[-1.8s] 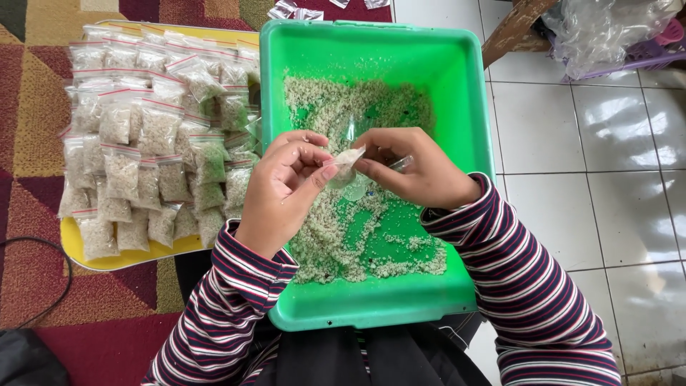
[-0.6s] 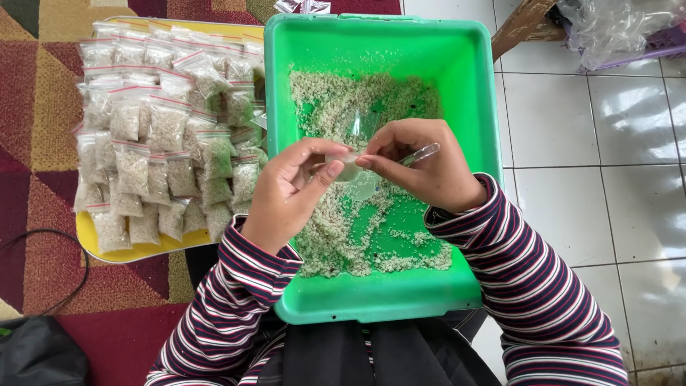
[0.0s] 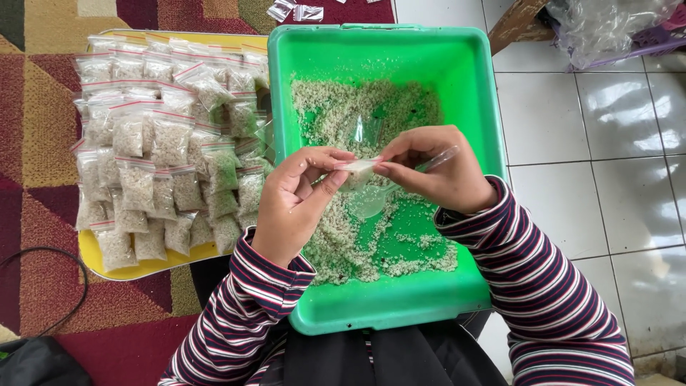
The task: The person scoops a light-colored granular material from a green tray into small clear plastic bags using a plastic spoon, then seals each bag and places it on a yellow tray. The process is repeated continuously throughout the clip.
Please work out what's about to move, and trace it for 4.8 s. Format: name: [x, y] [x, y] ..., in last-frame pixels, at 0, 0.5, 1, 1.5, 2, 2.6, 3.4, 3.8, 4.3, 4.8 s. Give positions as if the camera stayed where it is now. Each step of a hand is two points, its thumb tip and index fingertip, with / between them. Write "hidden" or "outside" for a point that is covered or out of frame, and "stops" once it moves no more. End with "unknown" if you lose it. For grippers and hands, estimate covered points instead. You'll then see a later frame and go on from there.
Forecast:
small clear zip bag of grains with red stripe: [359, 172] [353, 170] [356, 164] [354, 165] [352, 154] [347, 159] [341, 172] [343, 177] [346, 178] [347, 169]
clear plastic spoon: [405, 180] [401, 179] [417, 185] [405, 201] [394, 195] [399, 175] [393, 189] [393, 194] [393, 193] [404, 184]
left hand: [343, 172]/[342, 169] [343, 173]/[340, 170] [359, 185]/[357, 168] [356, 172]/[346, 176] [345, 161]/[347, 167] [341, 164]/[334, 155] [334, 165]/[332, 165] [343, 168]/[341, 165] [341, 170]/[337, 171] [336, 164]/[332, 167]
right hand: [373, 169]/[376, 164] [369, 169]/[370, 165] [372, 155]/[368, 157] [357, 165]/[381, 192] [360, 151]/[373, 178] [360, 155]/[365, 152] [359, 170]/[356, 165] [359, 174]/[355, 170] [355, 173]/[352, 170] [366, 160]/[363, 154]

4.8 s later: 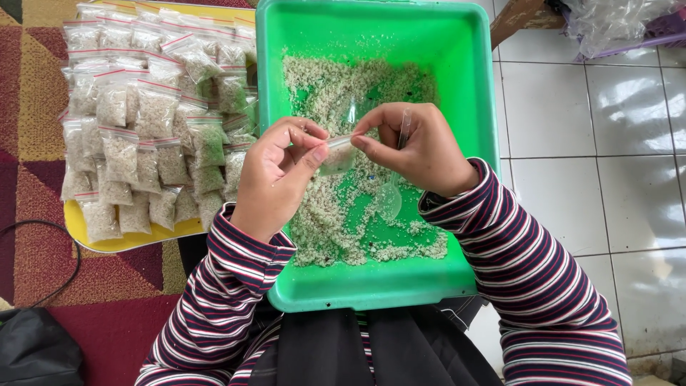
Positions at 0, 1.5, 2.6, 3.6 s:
small clear zip bag of grains with red stripe: [338, 153] [359, 140] [350, 133] [342, 138]
clear plastic spoon: [396, 172] [402, 185] [408, 171] [401, 193]
left hand: [327, 148]/[322, 151] [359, 160]/[358, 175] [350, 154]/[341, 180] [336, 149]/[333, 151]
right hand: [357, 145]/[354, 139] [349, 147]/[366, 153] [359, 122]/[355, 123] [338, 156]/[348, 170]

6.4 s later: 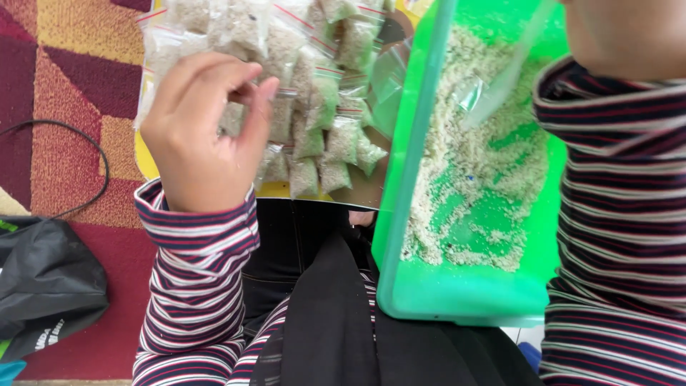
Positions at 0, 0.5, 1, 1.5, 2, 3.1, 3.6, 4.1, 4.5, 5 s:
small clear zip bag with red stripe: [469, 96] [469, 96] [490, 97] [514, 98] [541, 99] [579, 85] [569, 80] [532, 91] [527, 98] [542, 100]
clear plastic spoon: hidden [546, 205] [530, 147] [533, 148] [536, 142] [557, 136] [544, 141] [517, 142] [524, 155] [532, 159]
left hand: [266, 72]/[256, 73] [554, 201]/[540, 197] [458, 109]/[478, 94] [452, 104]/[450, 112] [519, 102]/[520, 101] [555, 93]/[559, 92] [542, 95]/[540, 94] [507, 87]/[528, 85] [507, 76]/[496, 86] [528, 79]/[517, 95]

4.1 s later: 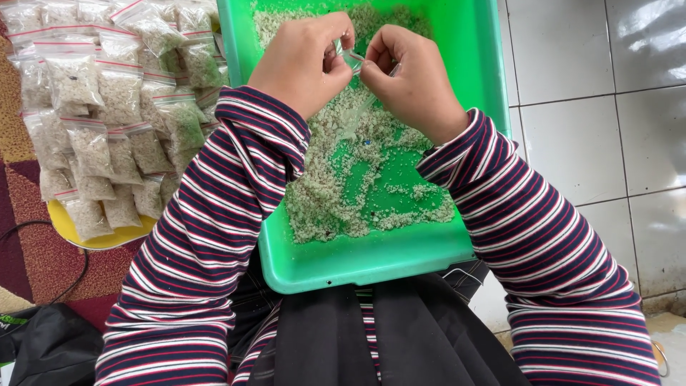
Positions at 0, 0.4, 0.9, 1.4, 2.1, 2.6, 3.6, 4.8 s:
small clear zip bag with red stripe: [348, 58] [342, 66] [344, 63] [358, 60] [350, 85] [349, 66] [336, 121] [334, 110]
clear plastic spoon: [367, 106] [353, 116] [356, 117] [376, 100] [381, 108] [387, 118] hidden hidden
left hand: [333, 63]/[345, 54] [335, 53]/[326, 65] [342, 49]/[339, 67] [338, 40]/[365, 36] [375, 46]/[335, 55] [362, 62]/[358, 12] [350, 148]/[337, 95] [346, 137]/[341, 80]
right hand: [367, 68]/[371, 71] [342, 77]/[338, 48] [331, 77]/[343, 35] [345, 56]/[371, 35] [350, 58]/[366, 60] [352, 72]/[370, 60] [334, 132]/[337, 126] [375, 136]/[370, 128]

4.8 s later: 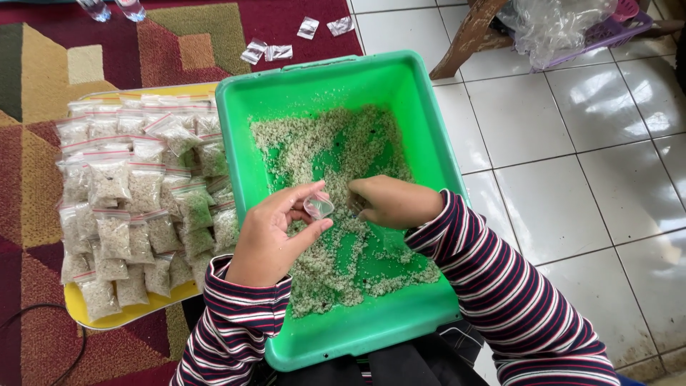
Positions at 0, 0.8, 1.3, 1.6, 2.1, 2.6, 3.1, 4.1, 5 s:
small clear zip bag with red stripe: [318, 207] [326, 207] [326, 204] [326, 209] [333, 216] [328, 210] [329, 205] [331, 216] [328, 211]
clear plastic spoon: hidden [350, 235] [321, 256] [359, 179] [360, 187] [369, 224] [335, 251] [358, 192] [330, 250]
left hand: [331, 226]/[323, 182] [333, 221]/[330, 194] [331, 215]/[327, 191] [332, 220]/[331, 200] [336, 230]/[334, 210] [335, 220]/[330, 198] [337, 217]/[332, 191] [336, 228]/[329, 211] [331, 219]/[332, 198]
right hand: [359, 218]/[354, 211] [337, 188]/[347, 205] [320, 195]/[325, 207] [370, 131]/[362, 150] [400, 153]/[378, 157] [353, 172]/[363, 193] [329, 205]/[335, 210] [411, 167]/[388, 151] [326, 179]/[341, 193]

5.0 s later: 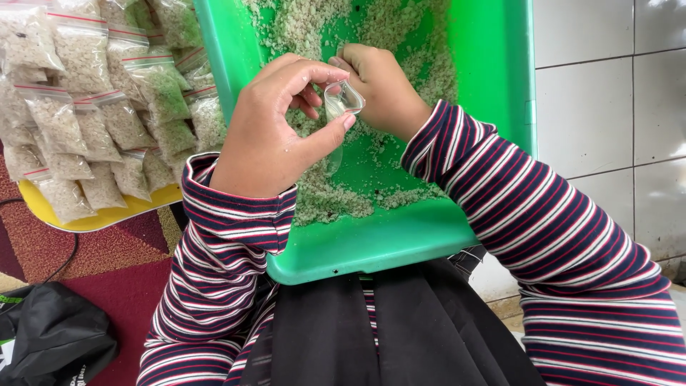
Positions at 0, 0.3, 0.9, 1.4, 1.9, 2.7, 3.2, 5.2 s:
small clear zip bag with red stripe: [342, 103] [344, 104] [345, 108] [345, 100] [344, 101] [339, 96] [353, 115] [341, 114]
clear plastic spoon: [336, 157] [358, 120] [394, 69] [388, 30] [337, 159] [373, 99] [419, 24] hidden
left hand: [345, 115]/[349, 83] [351, 116]/[347, 86] [357, 131]/[340, 102] [349, 119]/[353, 80] [348, 116]/[350, 82] [353, 114]/[341, 74] [362, 140]/[352, 94] [349, 130]/[349, 93]
right hand: [334, 61]/[354, 82] [364, 11]/[355, 43] [513, 13]/[444, 8] outside/[406, 8] [332, 91]/[342, 93] [359, 7]/[349, 36] outside unknown

